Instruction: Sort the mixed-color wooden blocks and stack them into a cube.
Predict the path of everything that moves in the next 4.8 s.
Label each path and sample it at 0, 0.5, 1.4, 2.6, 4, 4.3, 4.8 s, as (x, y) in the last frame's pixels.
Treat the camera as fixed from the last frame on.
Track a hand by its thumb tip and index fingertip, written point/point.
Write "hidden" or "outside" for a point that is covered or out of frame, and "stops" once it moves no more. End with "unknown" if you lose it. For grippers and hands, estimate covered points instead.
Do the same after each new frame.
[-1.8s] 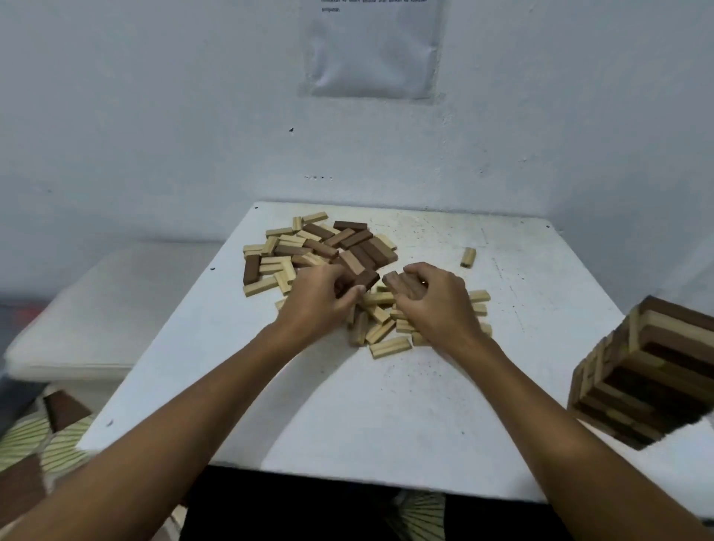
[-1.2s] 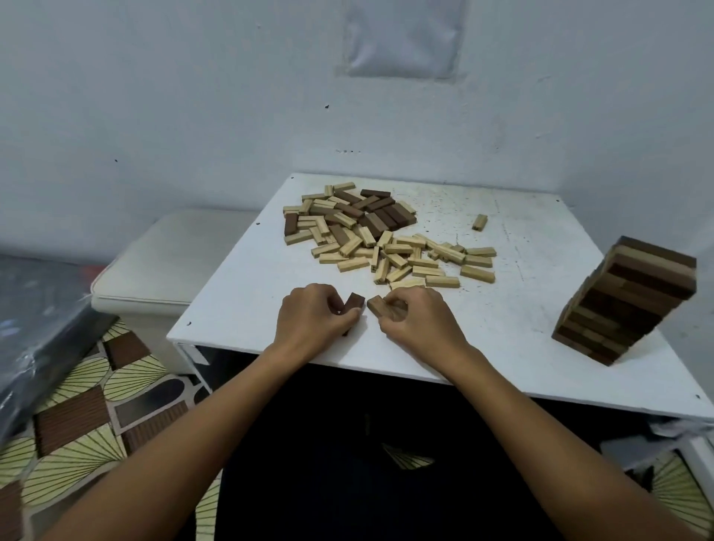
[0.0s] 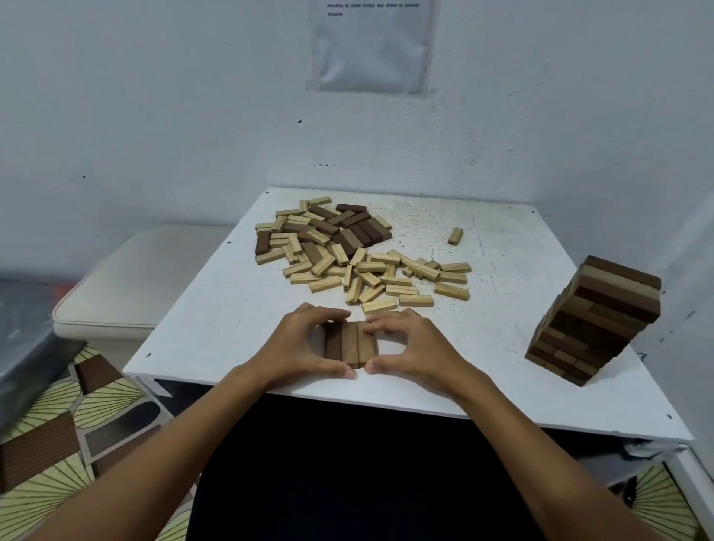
dark brown wooden block: (332, 341) (333, 344) (333, 342) (361, 300) (600, 263) stops
pair of medium brown wooden blocks: (358, 342) (357, 345) (359, 344) (389, 303) (644, 274) stops
left hand: (357, 373)/(354, 310) (355, 370)/(350, 317) (352, 372)/(354, 306) (376, 334)/(381, 266) (616, 294)/(641, 229) (616, 297)/(642, 225) (622, 301)/(644, 227)
right hand: (365, 365)/(360, 323) (361, 368)/(359, 326) (361, 371)/(358, 309) (378, 332)/(380, 264) (629, 296)/(639, 234) stops

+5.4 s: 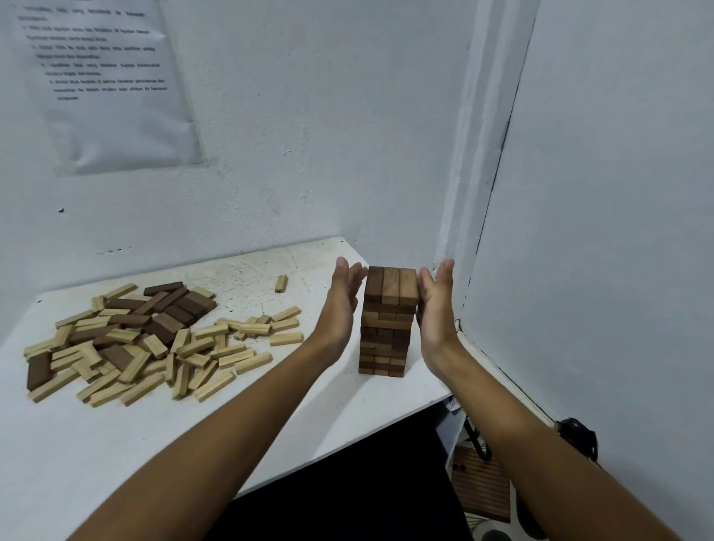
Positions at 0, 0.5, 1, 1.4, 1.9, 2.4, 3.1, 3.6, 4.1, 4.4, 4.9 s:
left hand: (341, 259)/(359, 263) (347, 263)/(385, 266) (351, 266)/(398, 280) (348, 278)/(348, 272) (227, 365)/(224, 345) (138, 397)/(144, 374) (185, 313)/(185, 305) (191, 322)/(186, 317) (198, 325)/(184, 316) (199, 326)/(181, 291) (184, 336)/(174, 294)
right hand: (441, 254)/(400, 270) (442, 264)/(395, 270) (435, 264)/(390, 296) (408, 281)/(435, 252) (270, 339)/(267, 305) (176, 374)/(182, 347) (197, 306)/(177, 294) (206, 327)/(190, 311) (207, 326)/(182, 296) (202, 328)/(192, 289) (196, 331)/(192, 279)

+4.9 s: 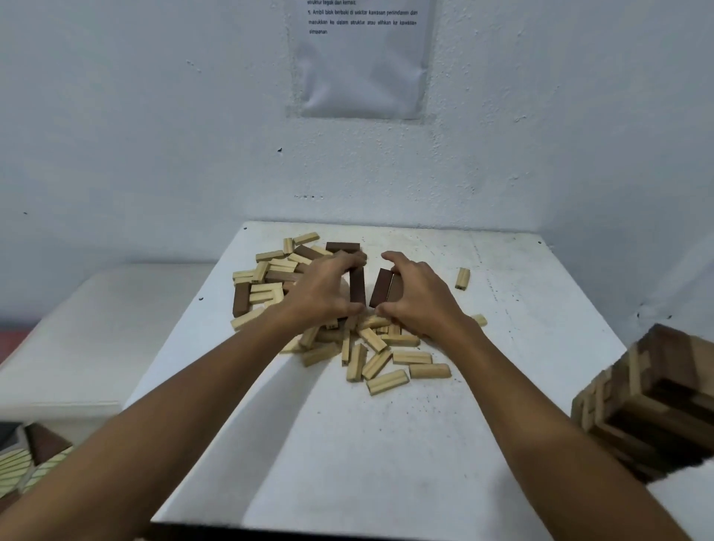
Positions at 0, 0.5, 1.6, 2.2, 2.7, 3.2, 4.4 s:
dark brown wooden block: (357, 286) (334, 432) (342, 434) (353, 429) (357, 431) stops
pair of dark and medium brown wooden blocks: (387, 289) (374, 437) (369, 451) (366, 458) stops
left hand: (365, 311)/(363, 263) (342, 468)/(346, 403) (384, 491)/(369, 403) (354, 420)/(349, 366) (301, 388)/(319, 357) (347, 444)/(338, 388) (346, 490)/(345, 413)
right hand: (376, 310)/(383, 252) (365, 470)/(351, 373) (379, 473)/(372, 443) (397, 400)/(382, 386) (420, 396)/(403, 353) (376, 441)/(377, 380) (377, 480)/(366, 397)

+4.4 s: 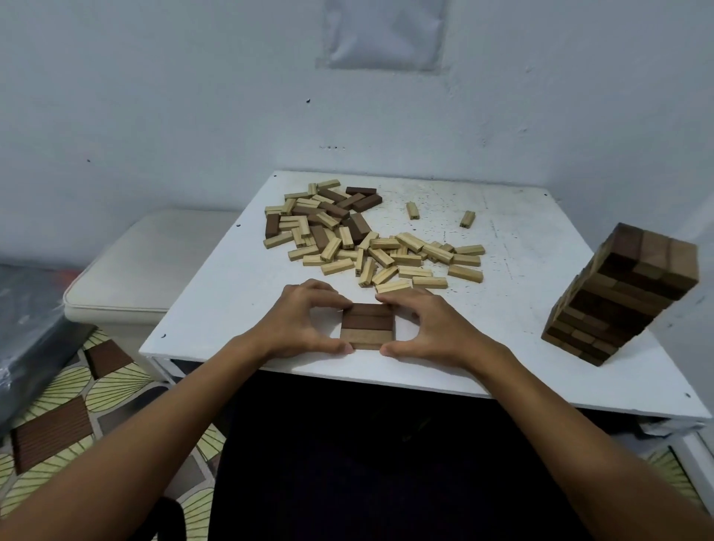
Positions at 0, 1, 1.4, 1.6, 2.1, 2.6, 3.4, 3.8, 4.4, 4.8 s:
dark brown wooden block: (368, 309) (656, 187) (670, 219) (664, 222) (658, 228) (662, 230) (657, 227) stops
pair of dark and medium brown wooden blocks: (367, 330) (649, 208) (662, 238) (657, 242) (652, 246) stops
left hand: (353, 346)/(355, 304) (631, 219)/(635, 164) (649, 244)/(655, 197) (640, 248)/(647, 201) (632, 251)/(643, 207) (636, 252)/(647, 210) (616, 219)/(607, 193) (403, 242)/(392, 223) (321, 266)/(314, 243) (325, 227)/(329, 210)
right hand: (378, 348)/(373, 292) (669, 232)/(672, 185) (689, 260)/(679, 218) (680, 264)/(679, 220) (683, 269)/(671, 227) (687, 270)/(675, 229) (664, 214)/(677, 174) (455, 244)/(452, 213) (379, 265)/(396, 236) (372, 213)/(363, 198)

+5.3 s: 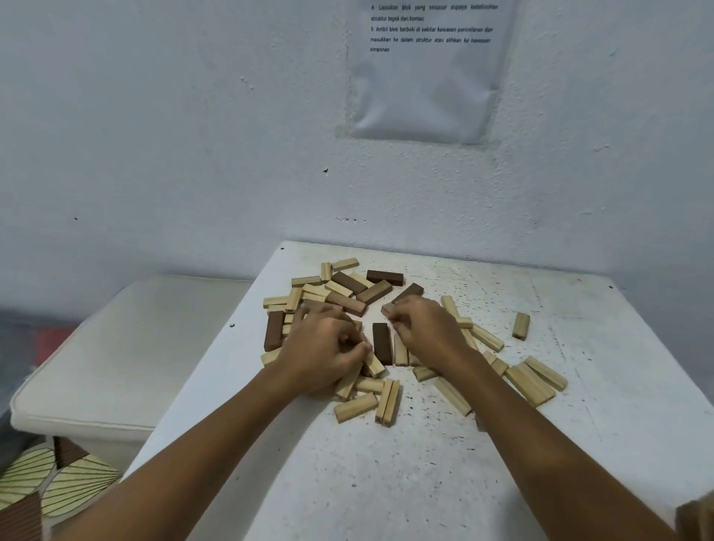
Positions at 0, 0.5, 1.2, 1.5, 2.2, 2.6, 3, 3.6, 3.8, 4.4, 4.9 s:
dark brown wooden block: (383, 342) (382, 341) (385, 334) (382, 405) outside outside outside (381, 540) outside outside (546, 455)
pair of tan and reddish brown wooden blocks: (399, 302) (400, 308) (411, 302) (423, 381) (414, 528) (422, 524) (420, 535) outside outside outside (595, 451)
left hand: (371, 341)/(362, 339) (386, 357)/(387, 326) (392, 350)/(385, 320) (390, 436)/(381, 365) outside/(389, 483) outside/(407, 486) outside/(412, 481) outside/(403, 461) outside/(401, 460) outside/(400, 478) outside/(558, 355)
right hand: (390, 316)/(383, 309) (394, 321)/(404, 287) (405, 314)/(423, 303) (412, 397)/(433, 382) (424, 539)/(427, 516) outside/(414, 483) outside/(415, 490) outside/(407, 467) outside/(413, 464) outside/(406, 485) (567, 495)/(570, 350)

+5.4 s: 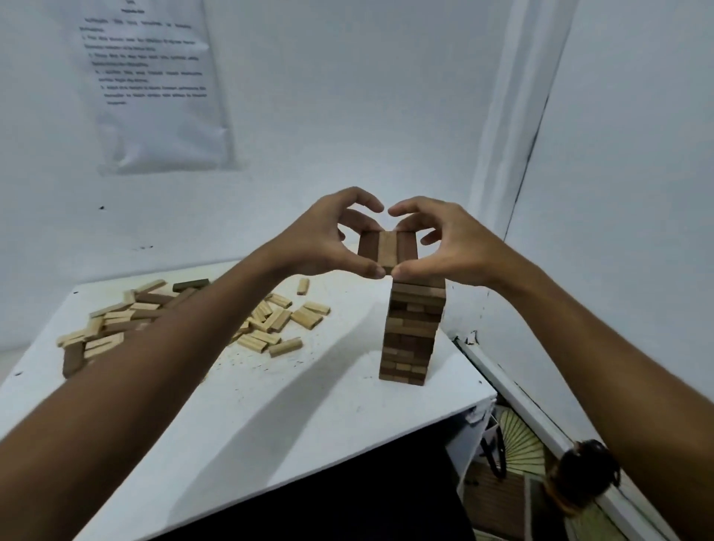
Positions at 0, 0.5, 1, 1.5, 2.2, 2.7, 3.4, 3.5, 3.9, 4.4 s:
dark brown wooden block: (368, 248) (404, 266) (403, 271) (403, 272) (404, 272) (403, 275) (402, 274) (402, 274) (402, 274) hidden
pair of tan and reddish brown wooden blocks: (397, 249) (432, 267) (430, 272) (431, 274) (431, 274) (430, 276) (416, 277) (416, 277) (416, 277) hidden
left hand: (389, 270)/(383, 213) (418, 286)/(419, 236) (418, 291)/(417, 240) (417, 293)/(417, 243) (419, 291)/(417, 239) (411, 275)/(413, 262) (376, 272)/(375, 256) (342, 284)/(342, 266) (178, 387)/(174, 366) (150, 390)/(137, 348)
right hand: (390, 270)/(385, 212) (425, 286)/(420, 238) (425, 290)/(418, 244) (425, 291)/(420, 245) (422, 292)/(423, 246) (438, 283)/(430, 257) (409, 251)/(405, 222) (375, 260)/(369, 232) (252, 354)/(246, 326) (155, 383)/(161, 345)

